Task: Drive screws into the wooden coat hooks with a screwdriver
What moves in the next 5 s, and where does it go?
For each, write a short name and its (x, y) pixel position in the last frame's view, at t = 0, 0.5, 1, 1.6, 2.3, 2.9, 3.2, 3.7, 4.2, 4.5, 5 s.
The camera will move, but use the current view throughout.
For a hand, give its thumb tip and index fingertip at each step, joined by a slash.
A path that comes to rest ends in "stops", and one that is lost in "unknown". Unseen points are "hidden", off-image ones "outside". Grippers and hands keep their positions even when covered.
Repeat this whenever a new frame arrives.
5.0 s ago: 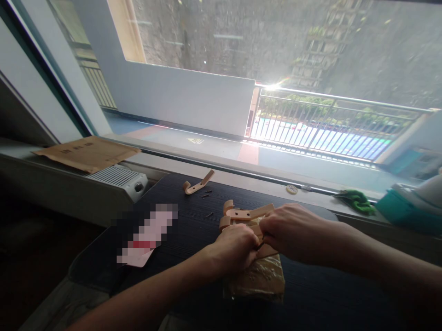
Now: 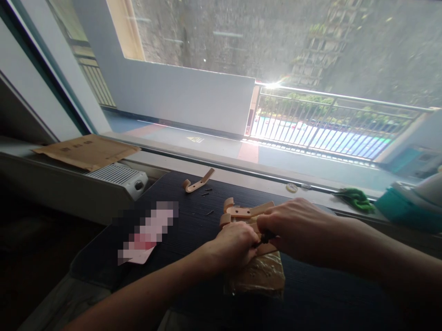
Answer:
black-handled screwdriver: (267, 236) (266, 235) (268, 231) (270, 234) (282, 234) (279, 228) (277, 229) (273, 236) (272, 241) (272, 229) (271, 232)
right hand: (270, 239)/(266, 246) (266, 238)/(266, 246) (267, 235)/(271, 241) (272, 236)/(270, 243) (280, 226)/(289, 237) (270, 228)/(279, 238) (269, 229)/(277, 240) (273, 235)/(272, 246) (274, 242)/(269, 254) (266, 234)/(272, 244) (275, 236)/(266, 242)

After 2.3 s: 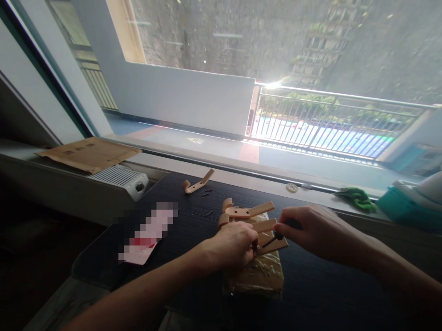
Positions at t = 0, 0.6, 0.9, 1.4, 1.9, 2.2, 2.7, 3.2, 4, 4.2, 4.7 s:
black-handled screwdriver: (280, 234) (277, 228) (276, 229) (272, 236) (270, 241) (270, 229) (269, 232) (270, 229) (270, 234) (265, 233) (257, 242)
right hand: (279, 226)/(288, 237) (269, 228)/(278, 238) (267, 229)/(276, 240) (271, 235)/(270, 246) (272, 242)/(267, 254) (264, 234)/(270, 244) (273, 236)/(264, 242) (268, 233)/(277, 244) (271, 239)/(270, 247) (268, 236)/(270, 246) (269, 240)/(272, 252)

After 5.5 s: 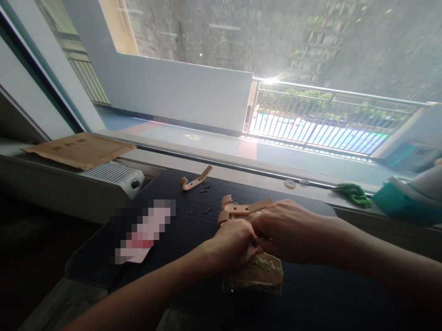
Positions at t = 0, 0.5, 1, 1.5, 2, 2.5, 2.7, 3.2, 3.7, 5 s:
black-handled screwdriver: (257, 238) (258, 237) (265, 233) (260, 238) (262, 236) (264, 233) (262, 233) (254, 240) (268, 236) (262, 234)
right hand: (260, 235)/(270, 244) (271, 239)/(270, 247) (269, 236)/(270, 243) (272, 238)/(271, 248) (270, 238)/(269, 245) (269, 236)/(268, 243) (265, 234)/(266, 242) (263, 238)/(267, 245) (268, 242)/(264, 247) (265, 235)/(267, 244)

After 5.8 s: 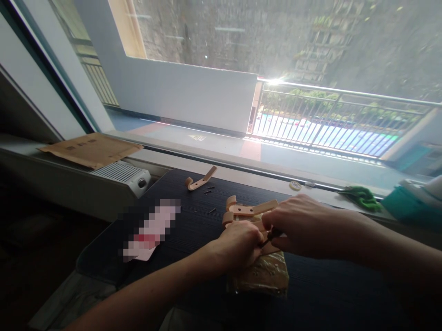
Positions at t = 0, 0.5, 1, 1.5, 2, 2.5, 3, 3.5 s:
right hand: (274, 237)/(279, 243) (274, 231)/(284, 239) (273, 228)/(288, 238) (277, 230)/(287, 237) (273, 232)/(284, 244) (271, 230)/(278, 242) (270, 233)/(274, 246) unknown

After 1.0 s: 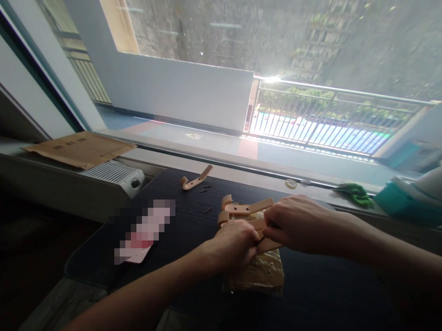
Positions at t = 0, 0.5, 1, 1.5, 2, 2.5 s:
right hand: (267, 228)/(282, 237) (271, 229)/(281, 236) (267, 231)/(278, 243) (265, 229)/(272, 242) (265, 232)/(268, 245) unknown

